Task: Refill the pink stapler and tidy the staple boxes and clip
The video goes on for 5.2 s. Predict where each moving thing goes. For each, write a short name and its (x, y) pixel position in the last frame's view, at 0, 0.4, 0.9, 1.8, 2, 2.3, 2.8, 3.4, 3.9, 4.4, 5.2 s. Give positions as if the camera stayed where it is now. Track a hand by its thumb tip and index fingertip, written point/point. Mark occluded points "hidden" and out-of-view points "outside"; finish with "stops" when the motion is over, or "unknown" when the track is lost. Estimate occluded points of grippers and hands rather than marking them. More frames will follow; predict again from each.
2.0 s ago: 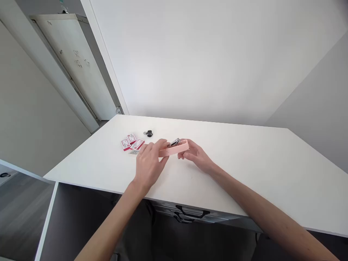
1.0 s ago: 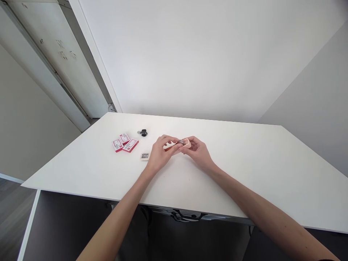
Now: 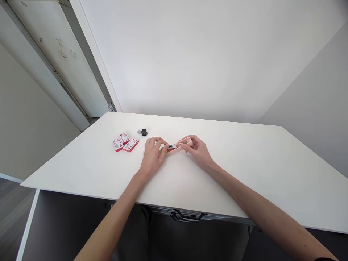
pink stapler: (172, 149) (167, 149) (167, 148) (172, 143) (171, 143) (171, 142) (171, 142) (168, 144) (164, 143) stops
red and white staple box: (130, 145) (133, 144) (135, 142) (138, 144) (138, 144) (138, 144) (132, 142) (146, 153) (160, 162) (168, 153) (170, 149)
left hand: (167, 146)/(167, 146) (139, 136)/(141, 132) (137, 139)/(134, 139) (142, 142)/(137, 141) (142, 144)/(139, 140) (143, 145)/(139, 141) (135, 140)/(137, 141) (156, 156)/(150, 146) (170, 165)/(165, 157) (166, 160)/(162, 153) (161, 156)/(163, 150)
right hand: (181, 144)/(184, 142) (181, 144)/(183, 141) (181, 143)/(183, 141) (186, 141)/(189, 137) (185, 144)/(187, 138) (184, 144)/(187, 140) (182, 146)/(185, 144) (180, 148)/(181, 144) (168, 165)/(164, 160) (176, 152)/(175, 152) (179, 150)/(176, 150)

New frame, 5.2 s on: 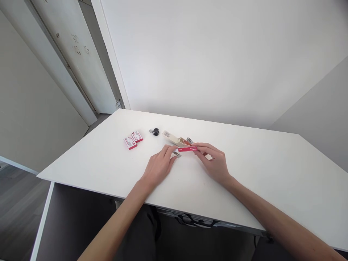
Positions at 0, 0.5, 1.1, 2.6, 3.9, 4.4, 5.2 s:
red and white staple box: (186, 149) (184, 153) (183, 156) (147, 142) stops
silver strip of staples: (176, 154) hidden hidden hidden (190, 157) (192, 154) (195, 148)
left hand: (175, 156)/(177, 149) (174, 157)/(175, 152) (177, 157)/(174, 154) (167, 153)/(169, 142) (169, 150)/(171, 142) (171, 151)/(173, 143) (170, 150)/(173, 144)
right hand: (196, 151)/(192, 151) (193, 153)/(195, 150) (189, 159)/(188, 149) (186, 166)/(181, 161) (191, 157)/(191, 159) (195, 152)/(193, 149) (195, 151)/(194, 148)

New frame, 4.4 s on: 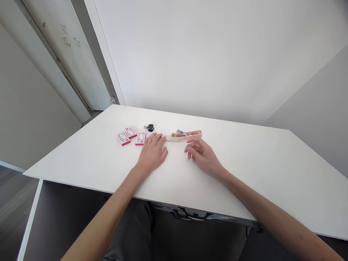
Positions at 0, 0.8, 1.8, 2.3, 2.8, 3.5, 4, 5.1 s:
pink stapler: (177, 137) (177, 135) (182, 147) (182, 148) (182, 148) (182, 147) (185, 144) (185, 149)
silver strip of staples: (186, 150) (189, 144) (189, 142) (189, 142) (189, 142) (189, 141) hidden hidden
left hand: (165, 147)/(168, 139) (164, 147)/(167, 140) (168, 151)/(173, 149) (167, 152)/(172, 149) (167, 152)/(172, 149) (167, 151)/(172, 149) (165, 149)/(171, 148) (174, 158)/(174, 139)
right hand: (188, 148)/(187, 145) (189, 146)/(188, 144) (194, 142)/(190, 142) (193, 144)/(190, 143) (194, 143)/(190, 143) (195, 144)/(188, 142) (203, 134)/(202, 135) (191, 144)/(189, 138)

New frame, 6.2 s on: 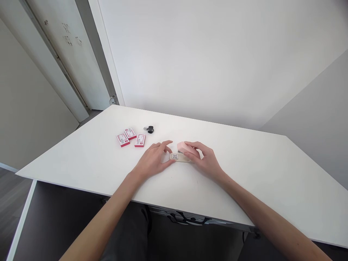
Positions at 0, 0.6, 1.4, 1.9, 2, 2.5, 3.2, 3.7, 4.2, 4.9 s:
pink stapler: (185, 152) (185, 147) (189, 142) (187, 142) (187, 143) (185, 146) (183, 148) stops
red and white staple box: (140, 140) (140, 140) (156, 145) (170, 150) (171, 150) (171, 149) (175, 154) (179, 157) stops
red and white staple box: (123, 139) (123, 139) (123, 139) (123, 139) (123, 139) (123, 139) (123, 139) (123, 139) (122, 140) (134, 137)
red and white staple box: (130, 133) (130, 133) (130, 133) (130, 133) (130, 133) (130, 133) (130, 133) (131, 132) (140, 132) (144, 134)
left hand: (175, 161)/(173, 143) (168, 149)/(166, 140) (158, 147)/(157, 138) (168, 154)/(172, 146) (168, 155)/(173, 147) (173, 155)/(170, 142) (177, 160)/(174, 144) (157, 145)/(146, 133) (155, 145)/(146, 133) (152, 144)/(149, 134)
right hand: (186, 153)/(184, 145) (187, 152)/(188, 135) (192, 149)/(195, 132) (190, 150)/(192, 134) (188, 153)/(192, 134) (185, 158)/(191, 134) (184, 155)/(187, 136) stops

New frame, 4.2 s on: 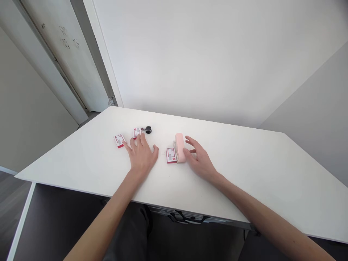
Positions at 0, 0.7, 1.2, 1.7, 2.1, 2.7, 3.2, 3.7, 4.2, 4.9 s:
red and white staple box: (120, 141) (132, 138) (137, 140) (145, 145) (151, 149) (162, 156) (174, 153) (172, 153) stops
red and white staple box: (137, 133) (142, 135) (151, 139) (157, 144) (157, 144) (171, 153) (174, 159) stops
left hand: (153, 146)/(144, 134) (150, 144)/(147, 135) (155, 145)/(152, 135) (163, 147)/(159, 139) (162, 147)/(156, 137) (175, 165)/(171, 145) (189, 168)/(180, 138) (185, 159)/(175, 137) (177, 149)/(169, 134) (154, 139)/(150, 128)

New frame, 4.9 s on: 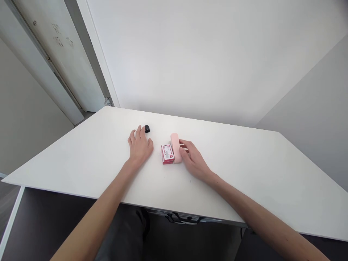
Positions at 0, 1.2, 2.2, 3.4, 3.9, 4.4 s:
pink stapler: (176, 148) (176, 148) (176, 148) hidden (179, 143) (224, 143)
black binder clip: (147, 129) (164, 140) (165, 142) (156, 149) hidden hidden
left hand: (150, 140)/(146, 129) (160, 143)/(163, 141) (156, 138)/(159, 136) (140, 149)/(142, 145) (139, 155)/(140, 150) (140, 154)/(141, 150)
right hand: (181, 149)/(176, 141) (181, 149)/(177, 142) (180, 149)/(176, 142) (155, 151)/(153, 141) (162, 159)/(158, 155) (209, 160)/(207, 155)

